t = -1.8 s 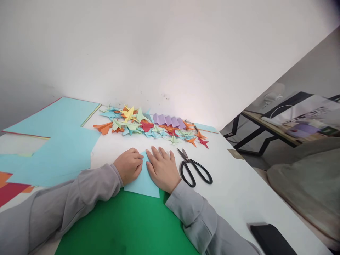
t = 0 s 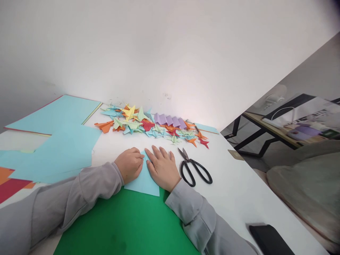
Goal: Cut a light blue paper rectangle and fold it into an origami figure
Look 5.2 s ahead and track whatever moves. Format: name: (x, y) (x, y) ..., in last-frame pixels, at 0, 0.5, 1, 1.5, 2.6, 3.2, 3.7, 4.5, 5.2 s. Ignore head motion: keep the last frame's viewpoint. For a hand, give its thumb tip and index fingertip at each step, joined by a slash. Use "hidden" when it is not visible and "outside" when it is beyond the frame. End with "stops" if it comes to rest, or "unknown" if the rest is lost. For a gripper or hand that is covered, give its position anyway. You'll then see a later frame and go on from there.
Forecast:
left hand: (144, 161)/(145, 164) (143, 161)/(144, 164) (144, 162)/(144, 164) (143, 161)/(145, 164) (144, 163)/(144, 160) (138, 162)/(143, 160) (141, 162)/(142, 161) (138, 162)/(140, 161) (128, 166)/(130, 168)

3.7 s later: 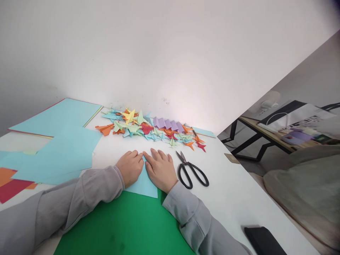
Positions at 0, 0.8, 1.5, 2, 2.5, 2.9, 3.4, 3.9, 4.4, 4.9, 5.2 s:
light blue folded paper: (142, 179) (141, 178) (140, 177) (142, 177) (135, 183) (135, 188) (141, 182) (145, 180) (128, 189) (125, 191) (123, 191)
left hand: (140, 164)/(142, 163) (137, 164)/(139, 164) (128, 168)/(129, 170) (141, 160)/(136, 156) (144, 160)/(139, 161) (143, 159)/(137, 163) (141, 156)/(135, 160) (136, 153)/(133, 159) (143, 165)/(139, 167) (142, 167)/(138, 169) (140, 166)/(137, 167)
right hand: (147, 162)/(143, 152) (148, 161)/(144, 152) (148, 161)/(143, 152) (147, 161)/(142, 153) (142, 153)/(146, 159) (143, 156)/(147, 162) (149, 151)/(155, 159) (153, 150)/(159, 157) (142, 161)/(145, 164) (145, 166)/(146, 167) (148, 165)/(149, 167)

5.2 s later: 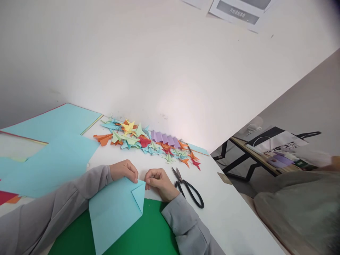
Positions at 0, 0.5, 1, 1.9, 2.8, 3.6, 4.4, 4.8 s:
light blue folded paper: (117, 210) (118, 210) (121, 211) (126, 212) (134, 202) (140, 189) (139, 192) (138, 194)
left hand: (137, 181)/(134, 182) (137, 181)/(133, 181) (141, 181)/(135, 184) (144, 182)/(135, 185) (144, 170)/(126, 177) (144, 168)/(137, 168) (133, 168)/(138, 166) (134, 173)/(140, 173)
right hand: (145, 181)/(146, 183) (143, 178)/(144, 181) (142, 177)/(145, 182) (143, 172)/(148, 183) (150, 166)/(156, 177) (145, 169)/(147, 173) (146, 171)/(144, 171) (146, 174)/(146, 174)

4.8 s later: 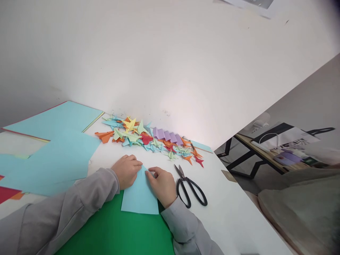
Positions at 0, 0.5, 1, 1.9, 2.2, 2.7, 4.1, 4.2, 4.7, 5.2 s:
left hand: (136, 171)/(142, 170) (138, 176)/(141, 173) (139, 176)/(141, 173) (140, 176)/(141, 173) (140, 176)/(140, 173) (139, 176)/(142, 173) (139, 175)/(140, 174) (139, 175)/(140, 174) (139, 176)/(140, 173) (142, 178)/(144, 172)
right hand: (148, 171)/(148, 171) (150, 174)/(150, 178) (151, 180)/(148, 178) (145, 181)/(142, 173) (142, 185)/(139, 173) (145, 186)/(143, 170) (147, 190)/(139, 177) stops

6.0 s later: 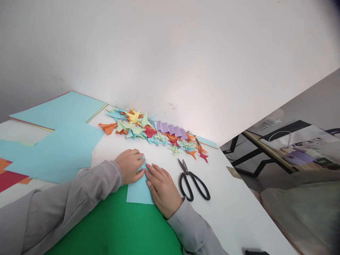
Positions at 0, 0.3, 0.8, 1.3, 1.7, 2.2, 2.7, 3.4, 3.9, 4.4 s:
right hand: (149, 181)/(141, 170) (149, 181)/(141, 170) (149, 181)/(141, 170) (149, 181)/(141, 170) (149, 181)/(141, 170) (149, 181)/(142, 170) (149, 181)/(142, 171) (147, 182)/(142, 170) (141, 190)/(143, 170) (139, 201)/(145, 174)

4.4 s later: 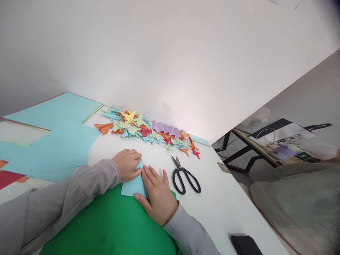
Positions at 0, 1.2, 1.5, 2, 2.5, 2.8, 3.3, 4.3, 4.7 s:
left hand: (142, 168)/(142, 161) (140, 166)/(140, 160) (140, 165)/(140, 159) (141, 167)/(139, 159) (140, 166)/(138, 165) (140, 165)/(138, 165) (141, 167)/(138, 165) (131, 154)/(132, 156) (135, 160)/(137, 157)
right hand: (135, 195)/(140, 171) (142, 160)/(141, 155) (141, 161)/(140, 156) (139, 171)/(140, 164) (139, 167)/(139, 160) (140, 161)/(138, 156) (141, 157)/(138, 154) (141, 162)/(137, 159) (136, 164)/(136, 161)

